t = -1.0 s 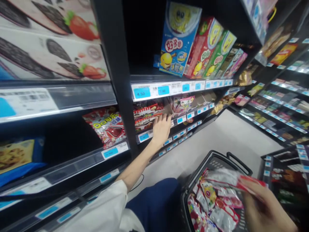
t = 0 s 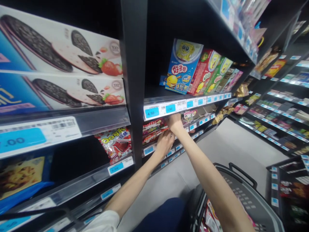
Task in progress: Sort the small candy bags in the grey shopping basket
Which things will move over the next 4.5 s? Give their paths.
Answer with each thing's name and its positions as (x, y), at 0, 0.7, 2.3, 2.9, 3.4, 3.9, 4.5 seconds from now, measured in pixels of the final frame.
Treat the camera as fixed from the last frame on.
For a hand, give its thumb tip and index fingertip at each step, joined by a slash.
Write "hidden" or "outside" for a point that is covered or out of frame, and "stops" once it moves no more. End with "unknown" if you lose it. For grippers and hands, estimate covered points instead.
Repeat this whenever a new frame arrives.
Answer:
yellow QQ candy bag: (216, 211) (216, 211) (219, 216) (226, 223) outside outside outside
left hand: (171, 139)/(173, 135) (172, 138)/(173, 135) (216, 212)/(217, 210) (223, 218)/(221, 219) outside/(251, 228) outside outside
right hand: (167, 118)/(166, 118) (166, 125)/(164, 124) outside outside outside outside outside

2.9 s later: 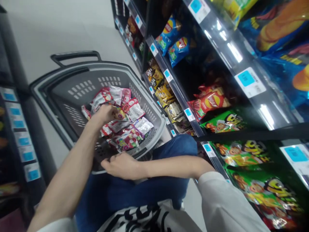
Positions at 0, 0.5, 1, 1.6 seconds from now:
yellow QQ candy bag: (119, 115) (118, 106) (127, 109) (125, 102)
left hand: (115, 116)/(117, 116) (121, 107)/(118, 100) (124, 117)/(127, 104) (128, 120)/(131, 108)
right hand: (109, 164)/(107, 162) (126, 112)/(120, 96) (130, 99)/(127, 99) (134, 90)/(130, 91)

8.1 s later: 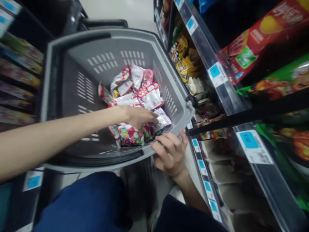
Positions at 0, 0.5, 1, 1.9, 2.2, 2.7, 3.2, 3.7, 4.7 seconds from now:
red and white QQ candy bag: (131, 134) (127, 138) (128, 136) (134, 52) (141, 65) (152, 81) (150, 81) (155, 87) (143, 98)
grey shopping basket: (118, 100) (120, 104) (118, 102) (132, 109) stops
left hand: (141, 133)/(151, 129) (135, 135)/(141, 132) (136, 131)/(138, 126) (134, 60)/(136, 59) (138, 89)/(140, 82) (146, 108)/(154, 94) (146, 107)/(154, 95) (148, 108)/(154, 83) (146, 78)/(146, 80)
right hand: (158, 149)/(150, 146) (153, 150)/(144, 144) (160, 155)/(154, 153) (145, 32)/(158, 52) (149, 45)/(159, 55) (157, 54)/(163, 53) (151, 50)/(161, 48) (155, 61)/(164, 58) (141, 44)/(141, 66)

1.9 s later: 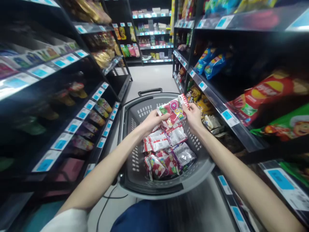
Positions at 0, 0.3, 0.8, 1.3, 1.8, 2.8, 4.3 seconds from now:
red and white QQ candy bag: (174, 112) (179, 118) (185, 127) (184, 128) (185, 130) (180, 140) (164, 130)
left hand: (173, 115)/(171, 112) (173, 131)/(173, 125) (178, 143)/(182, 133) (176, 142)/(181, 133) (178, 143)/(181, 125) (181, 125)/(178, 125) (167, 110)/(164, 112)
right hand: (180, 103)/(185, 108) (182, 108)/(185, 110) (184, 109)/(187, 107) (183, 110)/(186, 106) (183, 113)/(187, 109) (179, 110)/(176, 117) (175, 115)/(170, 116)

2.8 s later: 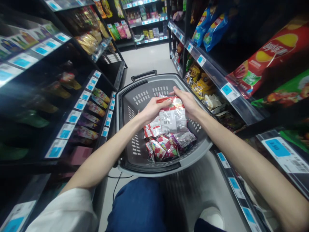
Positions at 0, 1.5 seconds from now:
red and white QQ candy bag: (172, 116) (158, 109)
left hand: (174, 103)/(173, 104) (159, 89)/(157, 91)
right hand: (171, 86)/(170, 96) (167, 91)/(164, 96)

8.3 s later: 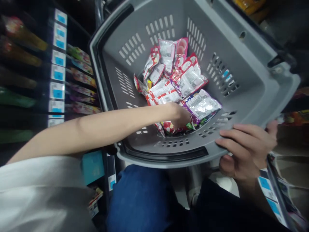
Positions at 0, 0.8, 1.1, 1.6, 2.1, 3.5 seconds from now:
red and white QQ candy bag: (169, 127) outside outside outside (212, 55) (230, 44)
grey shopping basket: (181, 81) (160, 92) stops
left hand: (174, 128)/(176, 130) outside outside (172, 32)/(174, 9) (204, 90)/(212, 75) (206, 95)/(218, 69)
right hand: (224, 155)/(215, 142) (204, 100)/(206, 88) outside outside (219, 8)/outside outside

